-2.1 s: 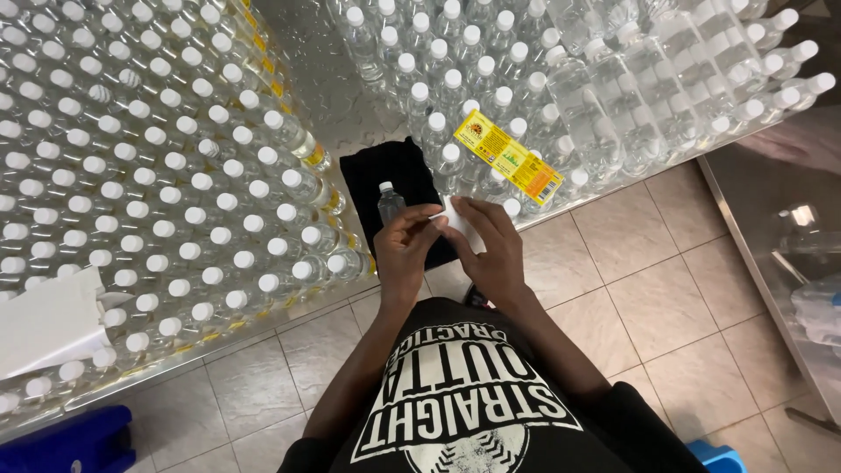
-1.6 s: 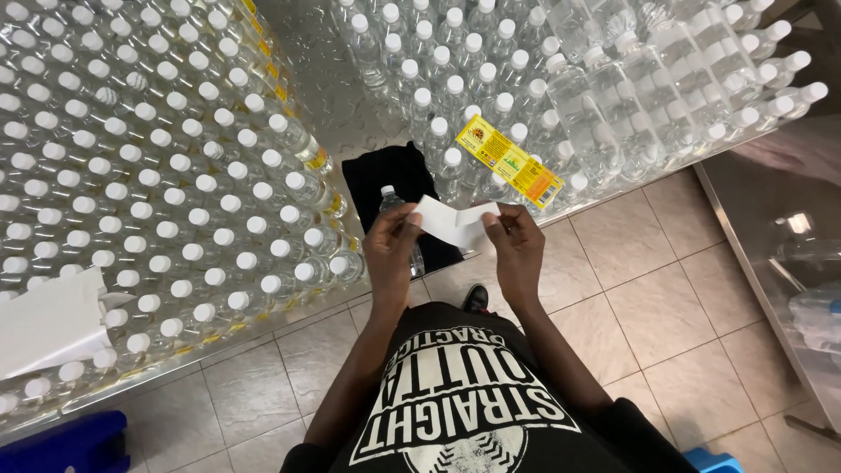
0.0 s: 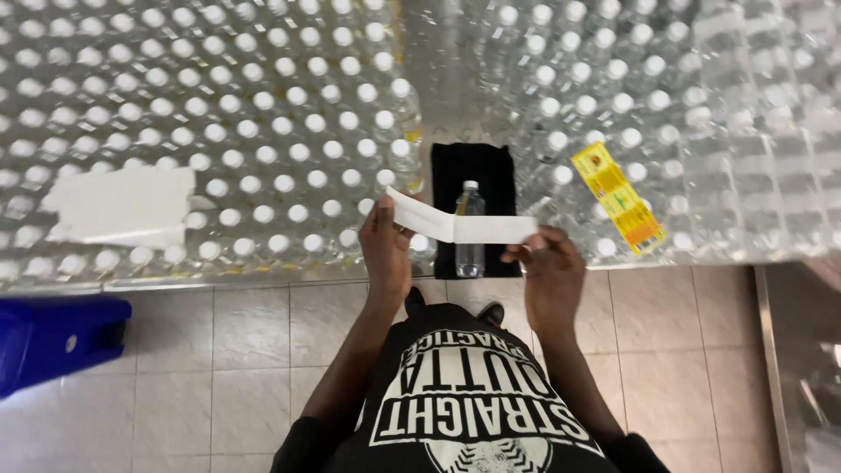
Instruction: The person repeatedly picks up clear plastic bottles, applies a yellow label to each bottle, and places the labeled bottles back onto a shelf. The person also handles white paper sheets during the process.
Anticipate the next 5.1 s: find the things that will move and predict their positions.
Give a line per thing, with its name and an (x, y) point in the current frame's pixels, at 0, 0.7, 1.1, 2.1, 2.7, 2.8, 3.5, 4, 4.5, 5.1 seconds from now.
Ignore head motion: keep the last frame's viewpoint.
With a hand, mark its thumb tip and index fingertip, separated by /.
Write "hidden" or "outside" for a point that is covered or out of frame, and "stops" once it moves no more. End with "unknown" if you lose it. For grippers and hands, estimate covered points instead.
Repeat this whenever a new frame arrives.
yellow bottle label: (497, 230) (514, 247) (496, 237) (483, 253) (479, 251) stops
white backing paper strip: (420, 217) (133, 192) hidden hidden hidden hidden hidden hidden hidden hidden
left hand: (383, 201)/(401, 199) (62, 174)/(13, 210) (459, 270)/(454, 231) (467, 253)/(458, 241) (470, 248)/(457, 240) (470, 250)/(455, 244) (469, 251)/(452, 250) stops
right hand: (535, 240)/(532, 233) (557, 253)/(556, 254) (518, 249)/(508, 238) (501, 247)/(501, 249) (499, 247)/(502, 246) (499, 248)/(502, 247) (497, 249)/(500, 250) stops

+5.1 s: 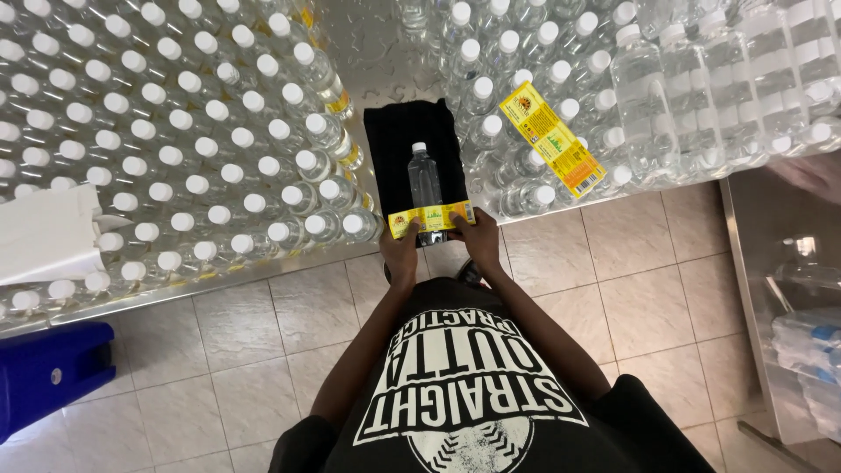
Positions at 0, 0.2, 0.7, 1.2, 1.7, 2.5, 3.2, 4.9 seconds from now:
clear plastic bottle with white cap: (426, 192) (426, 192) (436, 190) (438, 193) (420, 203) (456, 228) (481, 221) outside
yellow bottle label: (431, 218) (429, 216) (440, 213) (483, 225) (469, 216) (448, 219) (429, 223) outside
left hand: (421, 218)/(405, 217) (422, 218)/(405, 217) (433, 211)/(424, 217) (432, 201)/(413, 159) (427, 191)/(399, 174) (485, 261)/(460, 183) (448, 243)/(432, 196) (278, 220)/(220, 162)
right hand: (450, 213)/(454, 216) (447, 213)/(452, 214) (447, 209)/(463, 207) (475, 254)/(501, 199) (448, 247)/(468, 206) (444, 264)/(479, 196) (451, 230)/(516, 202) outside

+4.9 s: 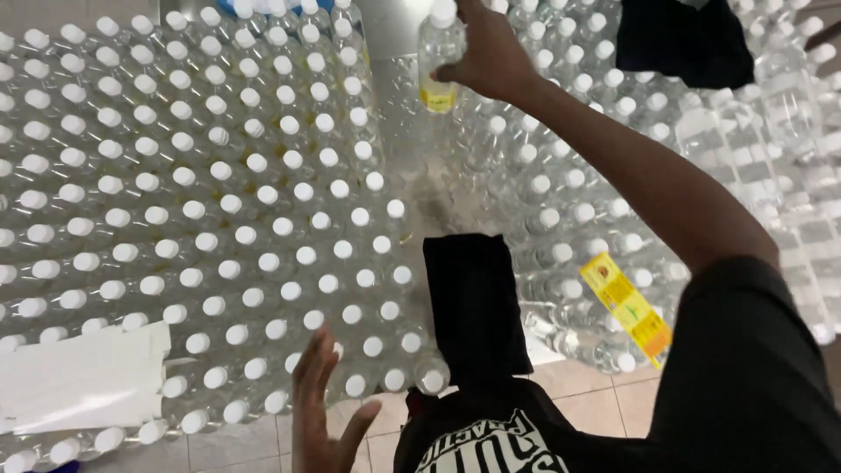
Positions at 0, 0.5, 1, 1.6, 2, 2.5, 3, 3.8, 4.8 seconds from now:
clear plastic bottle with white cap: (440, 59) (406, 49) (382, 42) stops
clear plastic bottle with white cap: hidden hidden hidden (488, 140) (493, 184) (502, 357) (518, 396) outside outside
yellow bottle label: (439, 97) (405, 73) (382, 57) stops
yellow bottle label: hidden hidden hidden hidden hidden hidden (625, 300) (633, 295) (612, 382)

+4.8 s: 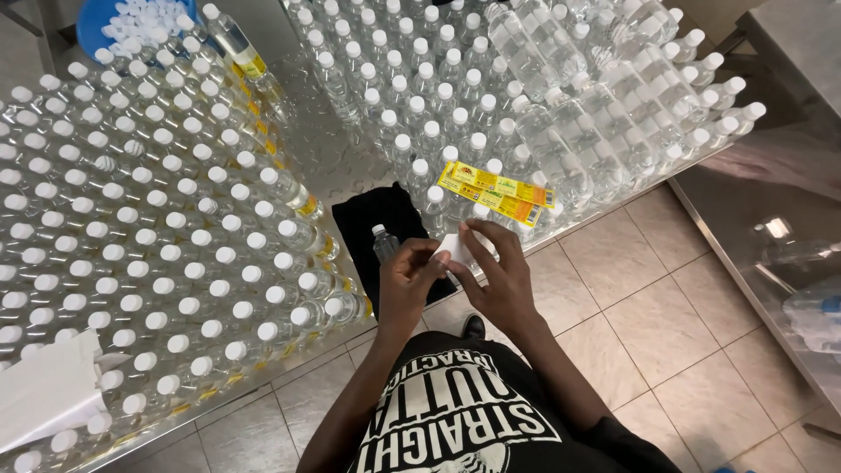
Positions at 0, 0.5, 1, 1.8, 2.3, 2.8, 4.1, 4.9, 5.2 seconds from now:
yellow bottle label: (455, 248) (450, 269) (419, 250) (503, 250) (474, 268) (478, 233) (410, 278) (419, 285) (418, 286)
white backing paper strip: (451, 248) (447, 270) (406, 240) (495, 249) (419, 280) (86, 372) hidden hidden hidden
left hand: (444, 254)/(441, 247) (439, 264)/(437, 255) (377, 232)/(371, 218) (509, 273)/(495, 231) (387, 277)/(402, 264) (2, 430)/(9, 401) (388, 292)/(381, 283) (400, 291)/(392, 295) (394, 295)/(391, 298)
right hand: (450, 261)/(458, 230) (449, 260)/(447, 248) (470, 283)/(470, 271) (512, 244)/(511, 239) (503, 262)/(498, 254) (492, 240)/(499, 251) (437, 305)/(429, 307) (425, 283)/(430, 282) (421, 283)/(426, 279)

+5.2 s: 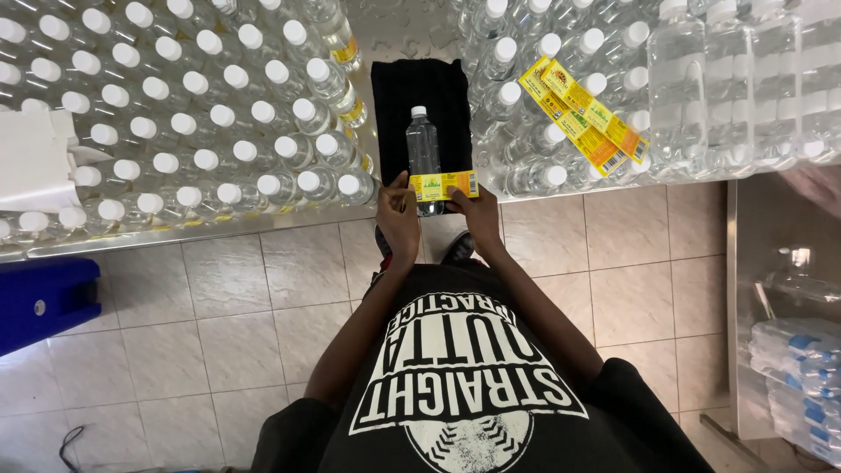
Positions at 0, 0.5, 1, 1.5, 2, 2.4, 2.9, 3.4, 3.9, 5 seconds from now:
clear plastic bottle with white cap: (424, 159) (424, 159) (424, 159) (426, 156) (431, 138) (395, 148) (381, 170) (421, 200) (440, 192) outside
yellow bottle label: (440, 187) (439, 186) (438, 187) (443, 179) (470, 183) (448, 173) (411, 216) (381, 207) (393, 190) outside
left hand: (414, 188)/(410, 190) (412, 192)/(409, 192) (410, 191)/(408, 193) (416, 185)/(413, 192) (415, 163)/(384, 120) (394, 123)/(372, 102) (388, 163)/(376, 116) (406, 246)/(373, 146) (410, 205)/(393, 152) (275, 169)/(264, 141)
right hand: (446, 185)/(451, 183) (446, 186)/(451, 182) (444, 186)/(449, 184) (431, 184)/(451, 176) (451, 217)/(487, 173) (432, 209)/(477, 174) (402, 229)/(430, 170) (409, 213)/(464, 185) (375, 197)/(445, 172) outside

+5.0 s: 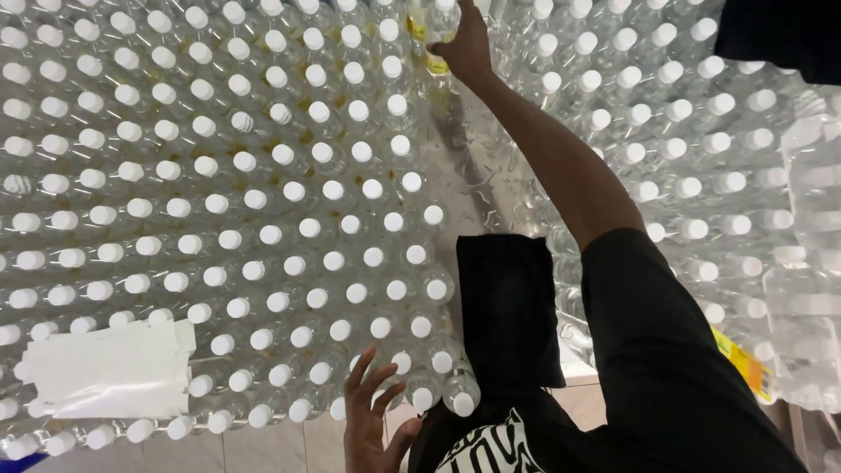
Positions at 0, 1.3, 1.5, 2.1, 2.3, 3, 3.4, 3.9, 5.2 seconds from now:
clear plastic bottle with white cap: (442, 33) (424, 35) stops
clear plastic bottle with white cap: hidden (534, 150) (557, 294) (523, 402) (533, 410) outside stops
yellow bottle label: (744, 361) (744, 361) (744, 361) (744, 361) (744, 361) (694, 346) (651, 414) (616, 405) (609, 435)
left hand: (416, 421)/(392, 368) (402, 442)/(396, 398) outside/(423, 447) outside outside outside/(608, 443) (620, 401)/(612, 370) (612, 410)/(601, 384) (595, 407)/(576, 367)
right hand: (424, 45)/outside (506, 123)/(527, 97) (507, 195)/(573, 163) (492, 304)/(513, 277) (507, 302)/(521, 279) (718, 352)/(721, 338) (641, 416)/(656, 386) (621, 403)/(619, 388) (623, 414)/(623, 400)

